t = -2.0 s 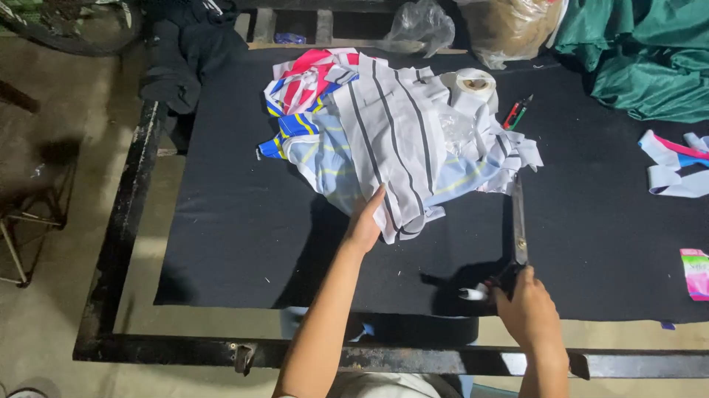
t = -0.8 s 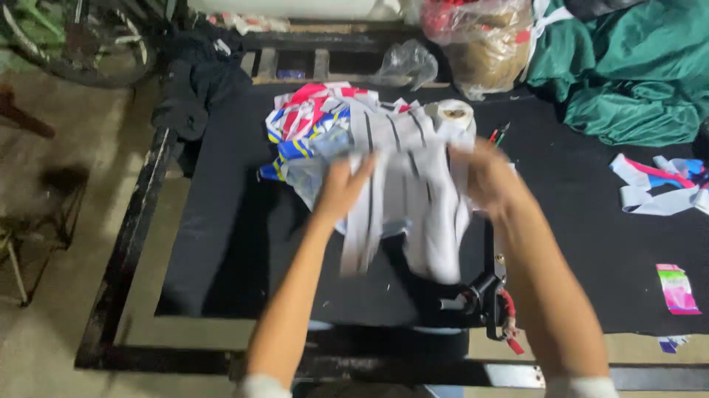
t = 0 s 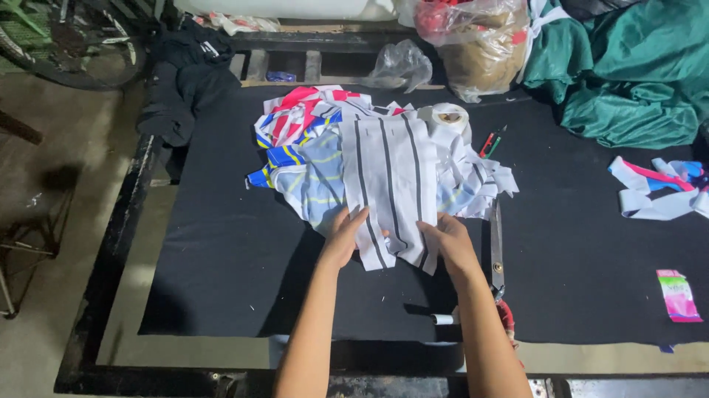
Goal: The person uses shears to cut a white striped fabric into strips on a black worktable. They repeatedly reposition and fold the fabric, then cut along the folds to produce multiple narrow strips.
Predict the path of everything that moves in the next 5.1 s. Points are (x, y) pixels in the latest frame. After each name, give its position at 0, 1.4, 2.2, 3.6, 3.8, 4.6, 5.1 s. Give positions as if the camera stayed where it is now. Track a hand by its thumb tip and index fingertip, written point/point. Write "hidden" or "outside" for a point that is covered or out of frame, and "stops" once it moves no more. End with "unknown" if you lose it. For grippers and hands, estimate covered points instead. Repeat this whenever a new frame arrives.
large tailor's shears: (498, 272) (498, 272) (498, 271) (423, 313) (409, 310) (397, 266) (390, 251)
left hand: (368, 208)/(351, 208) (381, 208)/(365, 199) (365, 206)/(383, 200) (361, 204)/(373, 196) (361, 202)/(371, 195) (365, 207)/(367, 200) (372, 208)/(372, 204)
right hand: (416, 220)/(422, 219) (441, 209)/(454, 199) (473, 319)/(497, 298) (445, 376)/(408, 335) (424, 361)/(395, 339) (399, 309)/(388, 299) (391, 288)/(381, 281)

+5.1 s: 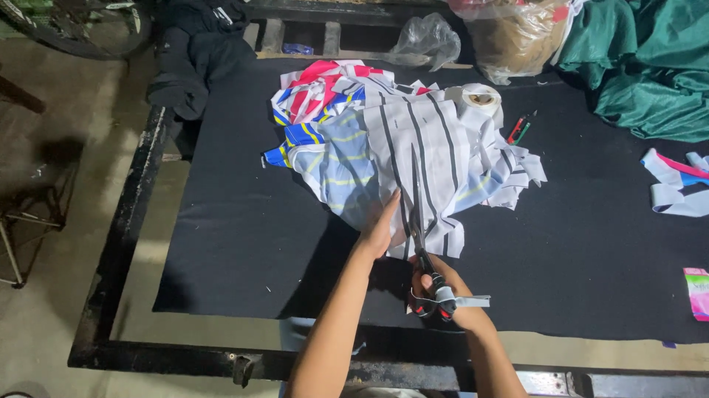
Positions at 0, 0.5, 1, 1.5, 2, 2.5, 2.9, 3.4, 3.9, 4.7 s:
large tailor's shears: (420, 239) (421, 240) (419, 241) (419, 241) (418, 239) (419, 239) (419, 239) (426, 254) (498, 303) (522, 257)
left hand: (399, 193)/(394, 188) (400, 196)/(392, 197) (399, 196)/(393, 199) (399, 194)/(392, 197) (399, 195)/(390, 197) (399, 196)/(388, 198) (400, 196)/(390, 197) (400, 196)/(385, 199) stops
right hand: (423, 277)/(408, 269) (420, 283)/(407, 270) (415, 280)/(410, 273) (418, 279)/(411, 273) (419, 279)/(411, 271) (416, 279)/(411, 275) (415, 274)/(411, 275) (436, 286)/(412, 280) (505, 357)/(497, 341) (502, 292)/(515, 298)

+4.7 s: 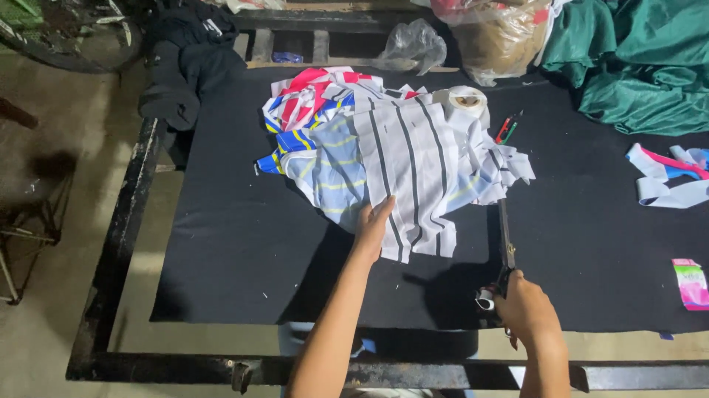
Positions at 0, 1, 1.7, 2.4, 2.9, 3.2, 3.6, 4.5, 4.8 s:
white fabric with black stripes: (407, 175) (405, 172) (407, 171) (409, 171) (417, 90) (389, 158) (390, 155) (407, 201) (422, 175)
left hand: (393, 199)/(376, 203) (387, 195)/(387, 193) (382, 226)/(377, 194) (424, 222)/(396, 222) (392, 141)/(385, 162) (396, 197)/(368, 202) (388, 201)/(375, 210) (400, 237)/(400, 227) (391, 149)/(398, 153)
right hand: (494, 290)/(507, 296) (435, 233)/(436, 227) (452, 235)/(456, 234) (448, 259)/(440, 250) (483, 162)/(477, 171) (437, 224)/(440, 213) (425, 216)/(432, 216) (447, 257)/(451, 264) (457, 160)/(452, 156)

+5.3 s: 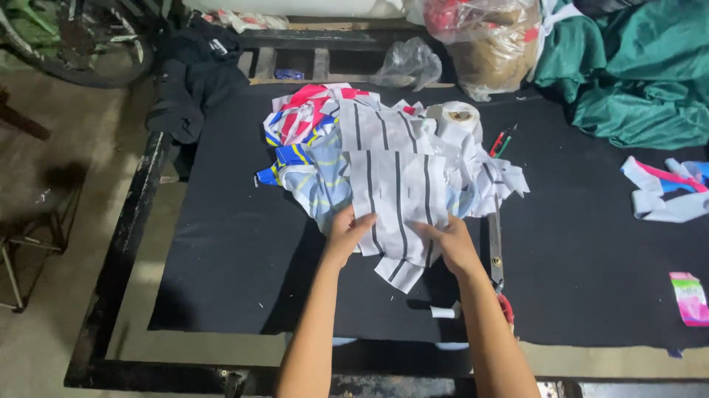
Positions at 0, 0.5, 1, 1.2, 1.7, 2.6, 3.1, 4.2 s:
white fabric with black stripes: (397, 193) (394, 189) (417, 162) (413, 161) (407, 180) stops
left hand: (378, 214)/(375, 206) (380, 220)/(370, 238) (383, 180)/(380, 162) (385, 183)/(380, 175) (378, 223)/(373, 229) (396, 217)/(383, 209) (385, 217)/(366, 220) (375, 215)/(386, 220)
right hand: (410, 223)/(414, 215) (433, 237)/(431, 211) (469, 166)/(450, 159) (426, 175)/(417, 185) (431, 213)/(430, 209) (416, 226)/(423, 219) (433, 218)/(431, 224) (490, 304)/(494, 311)

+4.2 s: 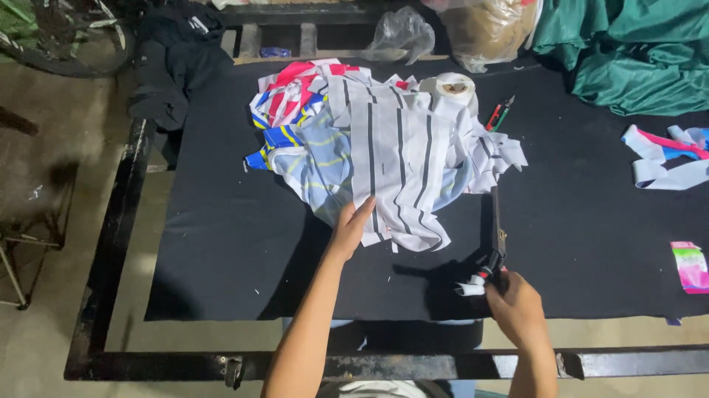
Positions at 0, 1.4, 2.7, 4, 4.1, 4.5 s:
large tailor's shears: (498, 243) (429, 310) (408, 263) (412, 265) stops
left hand: (371, 197)/(382, 202) (368, 195)/(380, 186) (378, 206)/(383, 191) (376, 213)/(378, 201) stops
right hand: (490, 284)/(495, 291) (442, 352)/(425, 364) (420, 328)/(401, 308) (421, 317)/(411, 316) (427, 317)/(412, 318) (421, 310)/(412, 316)

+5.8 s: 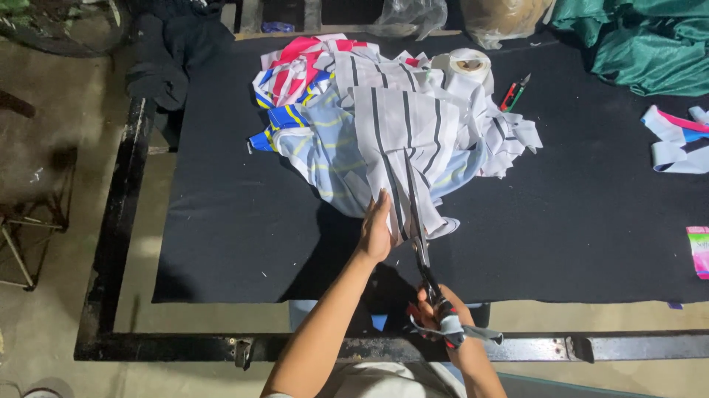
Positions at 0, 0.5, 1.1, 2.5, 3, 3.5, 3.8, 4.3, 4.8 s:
large tailor's shears: (422, 251) (420, 242) (418, 267) (422, 251) (420, 248) (419, 250) (421, 250) (431, 281) (518, 248)
left hand: (385, 197)/(392, 184) (382, 196)/(384, 186) (380, 180)/(384, 176) (390, 200)/(391, 190) (387, 200)/(388, 191) (385, 198)/(392, 186) (385, 198)/(388, 188) (377, 191)/(390, 177) (367, 184)/(386, 191)
right hand: (430, 299)/(418, 298) (454, 307)/(416, 289) (439, 319)/(423, 320) (438, 311)/(412, 296) (438, 306)/(419, 296) (432, 301)/(418, 302) (430, 301)/(422, 303) (461, 311)/(449, 346) (519, 310)/(518, 308)

